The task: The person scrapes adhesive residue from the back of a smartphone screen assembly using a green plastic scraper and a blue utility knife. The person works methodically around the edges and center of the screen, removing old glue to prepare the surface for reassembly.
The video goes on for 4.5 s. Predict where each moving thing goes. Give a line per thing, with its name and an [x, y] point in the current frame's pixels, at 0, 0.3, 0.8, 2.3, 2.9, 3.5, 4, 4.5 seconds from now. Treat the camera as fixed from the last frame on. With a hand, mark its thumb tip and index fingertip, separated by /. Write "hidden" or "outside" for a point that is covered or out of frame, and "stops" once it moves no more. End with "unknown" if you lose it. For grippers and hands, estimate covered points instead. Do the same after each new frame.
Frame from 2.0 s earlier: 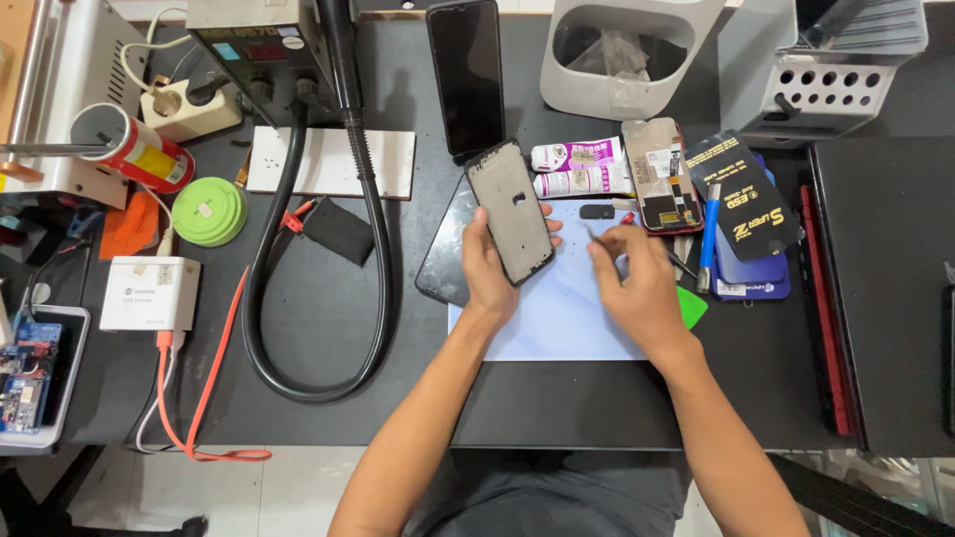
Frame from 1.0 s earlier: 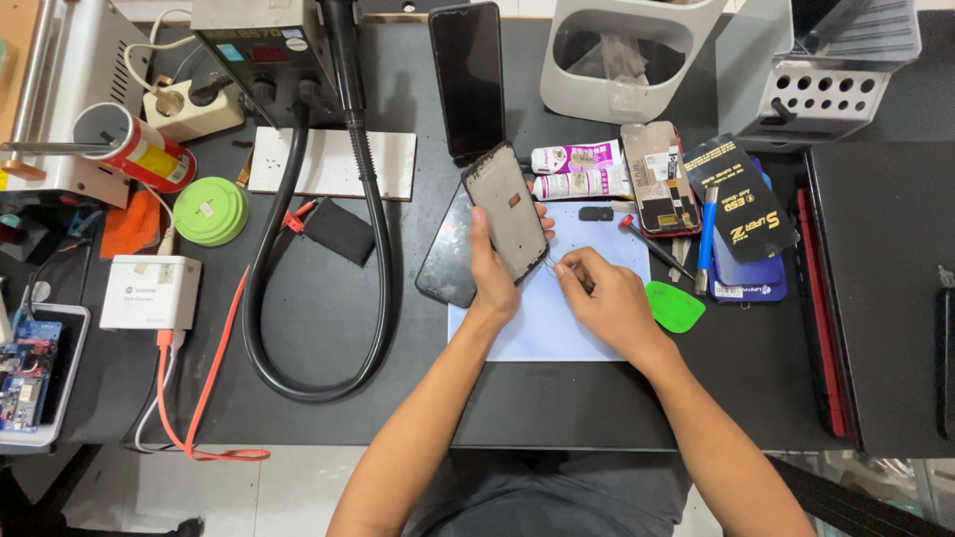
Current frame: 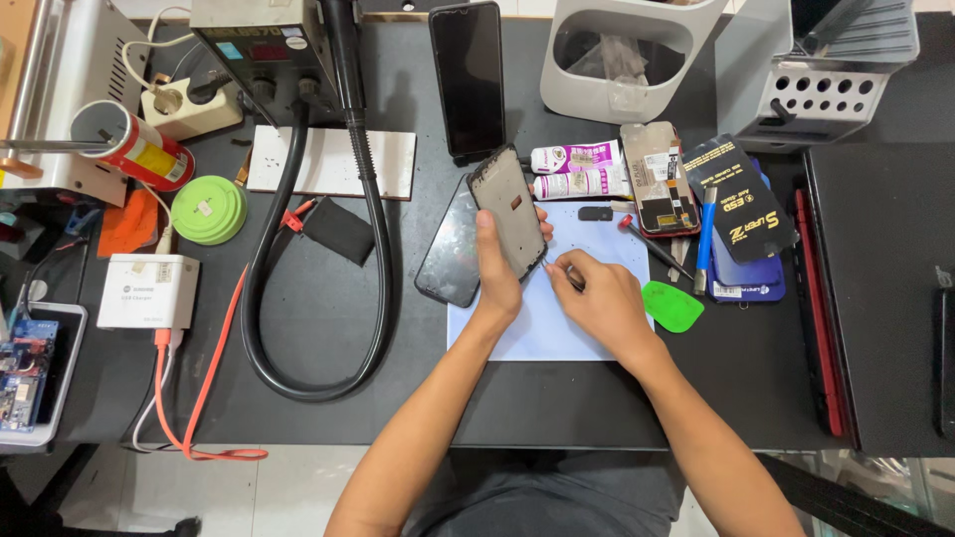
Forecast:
metal tweezers: [570, 274] [567, 272] [572, 275] [580, 274] [575, 275] [568, 273] [567, 271] [602, 253]
right hand: [550, 271]/[561, 266] [550, 268]/[561, 265] [549, 271]/[560, 269] [556, 268]/[570, 275] [550, 269]/[567, 278] [550, 261]/[567, 269] [550, 261]/[566, 268] [580, 250]/[596, 241]

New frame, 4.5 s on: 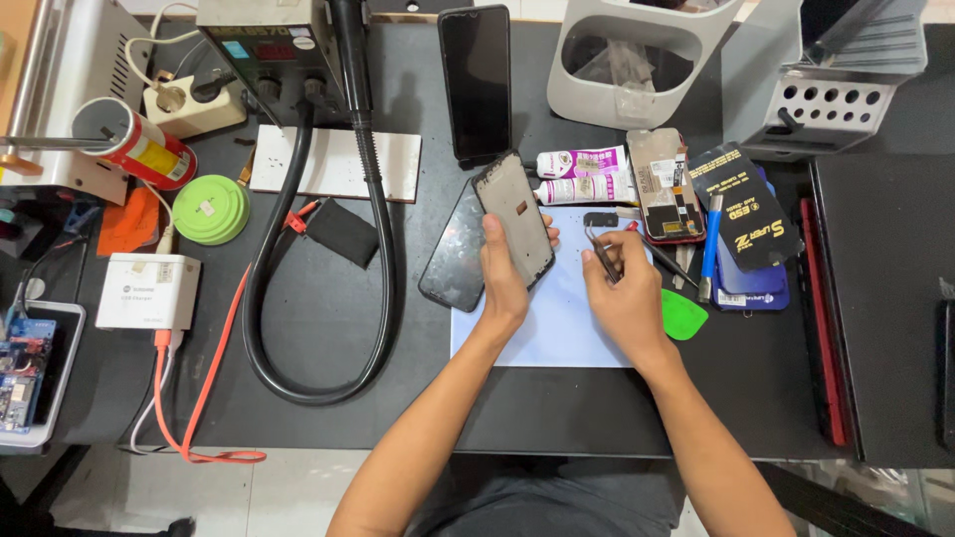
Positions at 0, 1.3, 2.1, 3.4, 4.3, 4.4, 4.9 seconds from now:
smartphone frame with grey metal plate: [513, 218] [503, 245] stops
metal tweezers: [604, 258] [589, 270] [593, 292] [579, 293] stops
left hand: [481, 220]/[536, 207] [503, 225]/[513, 205] [503, 225]/[510, 208] stops
right hand: [583, 254]/[599, 246] [575, 271]/[579, 247] [580, 293]/[579, 274] [571, 286]/[570, 274] stops

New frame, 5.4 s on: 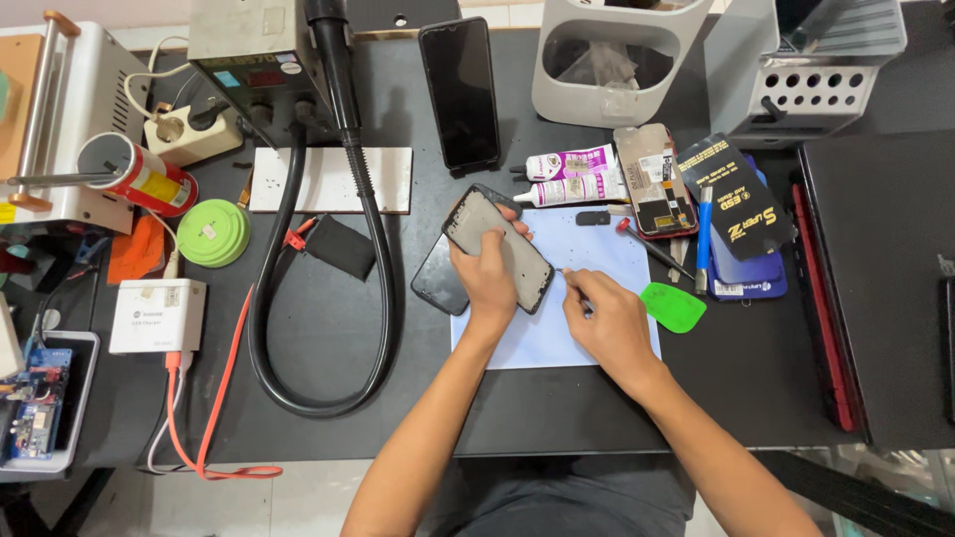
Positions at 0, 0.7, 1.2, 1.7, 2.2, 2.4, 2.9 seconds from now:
metal tweezers: [579, 295] [573, 289] [574, 286] [582, 258] [552, 264] [550, 264] [607, 235]
right hand: [568, 289]/[567, 277] [561, 279]/[560, 271] [559, 275]/[561, 262] [564, 261]/[570, 247] [554, 262]/[556, 257] [552, 259]/[552, 256] [587, 222]/[593, 235]

